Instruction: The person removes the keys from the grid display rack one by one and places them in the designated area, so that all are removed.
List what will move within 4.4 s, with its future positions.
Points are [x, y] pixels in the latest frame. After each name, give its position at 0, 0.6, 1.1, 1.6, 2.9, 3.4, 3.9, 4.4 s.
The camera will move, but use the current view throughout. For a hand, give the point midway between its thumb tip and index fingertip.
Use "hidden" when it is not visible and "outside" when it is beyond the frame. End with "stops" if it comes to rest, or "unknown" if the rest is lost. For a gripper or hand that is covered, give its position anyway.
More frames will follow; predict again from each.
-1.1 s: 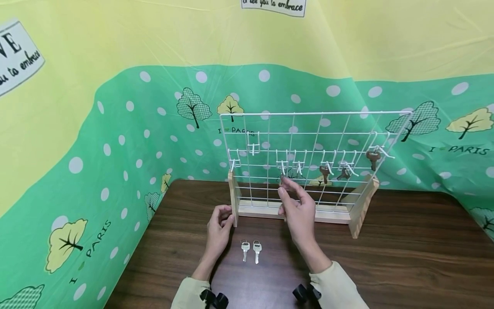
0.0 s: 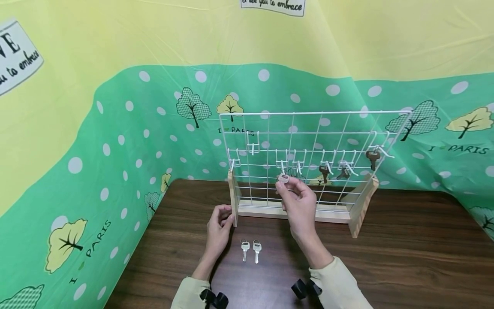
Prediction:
silver key: [281, 182] [279, 187] [280, 187] [282, 188] [278, 209] [277, 223] [277, 234] [274, 240]
right hand: [286, 182] [287, 183] [287, 183] [288, 185] [287, 205] [285, 217] [284, 227] [282, 236]

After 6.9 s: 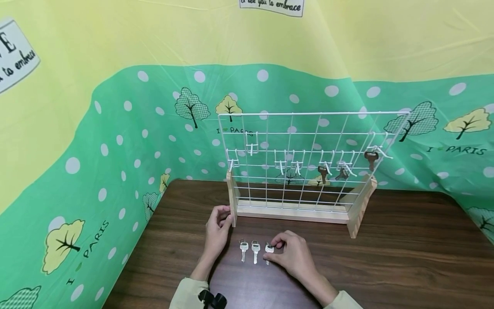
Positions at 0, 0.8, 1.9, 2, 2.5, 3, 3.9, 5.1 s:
right hand: [275, 255] [274, 252] [278, 239] [279, 237] [286, 223] [297, 200] [303, 176] [305, 175]

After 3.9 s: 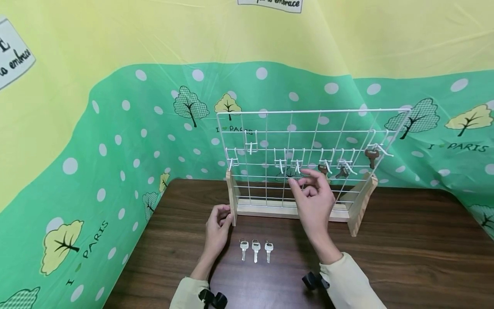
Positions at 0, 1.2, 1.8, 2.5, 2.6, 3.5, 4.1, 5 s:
silver key: [296, 172] [294, 175] [291, 179] [291, 182] [291, 182] [292, 188] [293, 204] [295, 234]
right hand: [303, 174] [305, 174] [304, 173] [304, 179] [304, 179] [305, 186] [305, 202] [304, 231]

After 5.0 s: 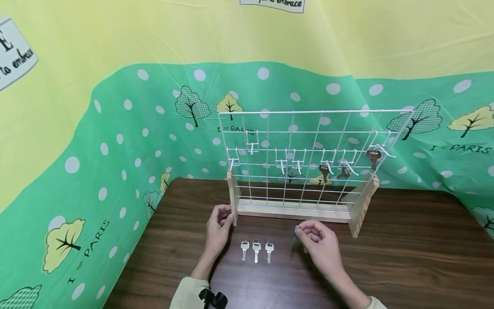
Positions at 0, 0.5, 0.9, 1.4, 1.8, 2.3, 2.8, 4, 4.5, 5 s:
silver key: [296, 234] [289, 244] [286, 251] stops
right hand: [305, 231] [298, 242] [295, 248] [293, 248] [292, 249] [291, 247] [292, 245] [295, 239] [299, 230] [312, 212]

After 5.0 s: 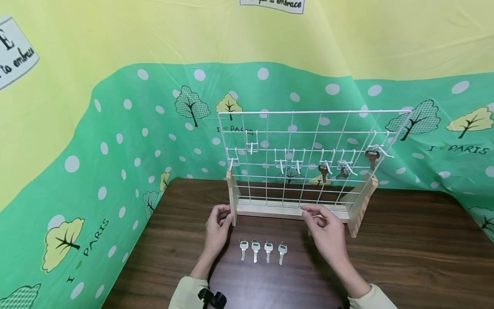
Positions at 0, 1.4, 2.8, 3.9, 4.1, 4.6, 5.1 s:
silver key: [323, 173] [323, 173] [320, 181] [324, 184] [324, 184] [322, 189] [320, 203]
right hand: [311, 211] [334, 172] [332, 174] [337, 179] [338, 180] [335, 185] [333, 194]

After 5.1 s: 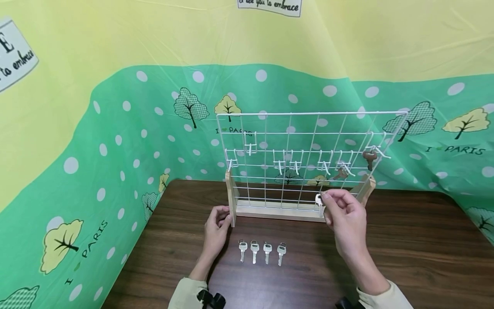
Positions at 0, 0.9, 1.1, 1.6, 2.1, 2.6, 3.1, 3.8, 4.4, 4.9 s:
silver key: [319, 203] [314, 226] [311, 231] [302, 241] [296, 249] [294, 253] stops
right hand: [331, 195] [325, 219] [323, 224] [312, 234] [307, 243] [305, 249] [306, 249] [307, 250] [307, 246] [309, 238]

